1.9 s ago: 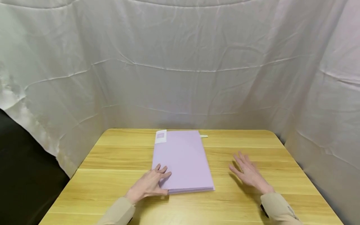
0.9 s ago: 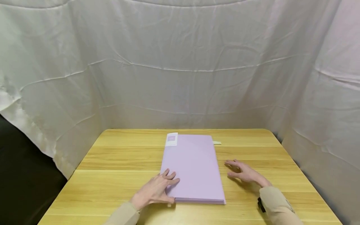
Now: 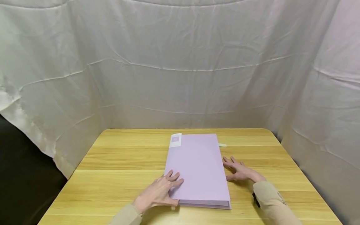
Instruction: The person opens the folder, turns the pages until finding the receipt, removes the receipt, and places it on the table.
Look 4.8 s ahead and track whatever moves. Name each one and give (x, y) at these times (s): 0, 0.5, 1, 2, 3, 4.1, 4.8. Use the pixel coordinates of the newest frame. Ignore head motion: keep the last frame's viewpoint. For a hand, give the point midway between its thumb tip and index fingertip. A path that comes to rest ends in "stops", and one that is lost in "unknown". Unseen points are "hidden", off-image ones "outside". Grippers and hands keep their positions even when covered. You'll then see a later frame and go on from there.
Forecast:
lilac clip folder: (197, 167) (196, 167) (196, 165) (185, 156) (166, 166) (158, 163) (156, 165)
left hand: (182, 191) (183, 188) (186, 183) (182, 170) (155, 155) (128, 155) (125, 159)

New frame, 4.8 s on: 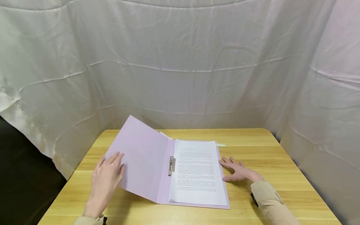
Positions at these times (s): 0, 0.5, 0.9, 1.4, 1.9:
lilac clip folder: (155, 166) (155, 167) (157, 169) (158, 170) (161, 171)
left hand: (124, 160) (131, 163) (137, 163) (149, 165) (158, 168)

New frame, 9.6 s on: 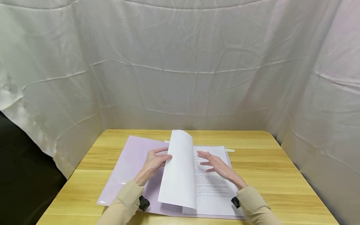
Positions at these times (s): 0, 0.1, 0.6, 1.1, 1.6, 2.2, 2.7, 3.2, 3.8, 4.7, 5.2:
white page full of text: (179, 170) (177, 171) (167, 173) (164, 176) stops
left hand: (171, 153) (169, 153) (155, 158) (150, 161) (151, 162) (156, 164) (162, 165) (163, 169) stops
right hand: (202, 153) (204, 153) (209, 158) (212, 160) (213, 160) (215, 155) (216, 152) (217, 150) (218, 152) (221, 148) (221, 143)

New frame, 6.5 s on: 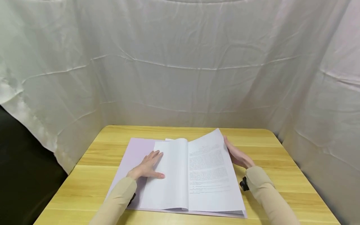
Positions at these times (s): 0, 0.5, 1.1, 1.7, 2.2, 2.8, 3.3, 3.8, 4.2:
white page with heading and paragraphs: (211, 172) (209, 169) (204, 168) (197, 169) (192, 168) (186, 167) (183, 166) (175, 166) (171, 169)
left hand: (164, 164) (165, 161) (171, 152) (179, 148) (183, 145) (182, 146) (177, 147) (171, 147) (163, 150)
right hand: (220, 140) (220, 139) (215, 139) (209, 140) unknown

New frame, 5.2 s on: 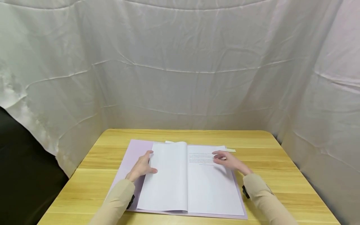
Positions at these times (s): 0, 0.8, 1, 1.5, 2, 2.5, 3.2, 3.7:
left hand: (156, 161) (160, 164) (160, 165) (165, 168) stops
right hand: (214, 157) (217, 150) (218, 149) (220, 146) (222, 146) (220, 146) (219, 152) (219, 152)

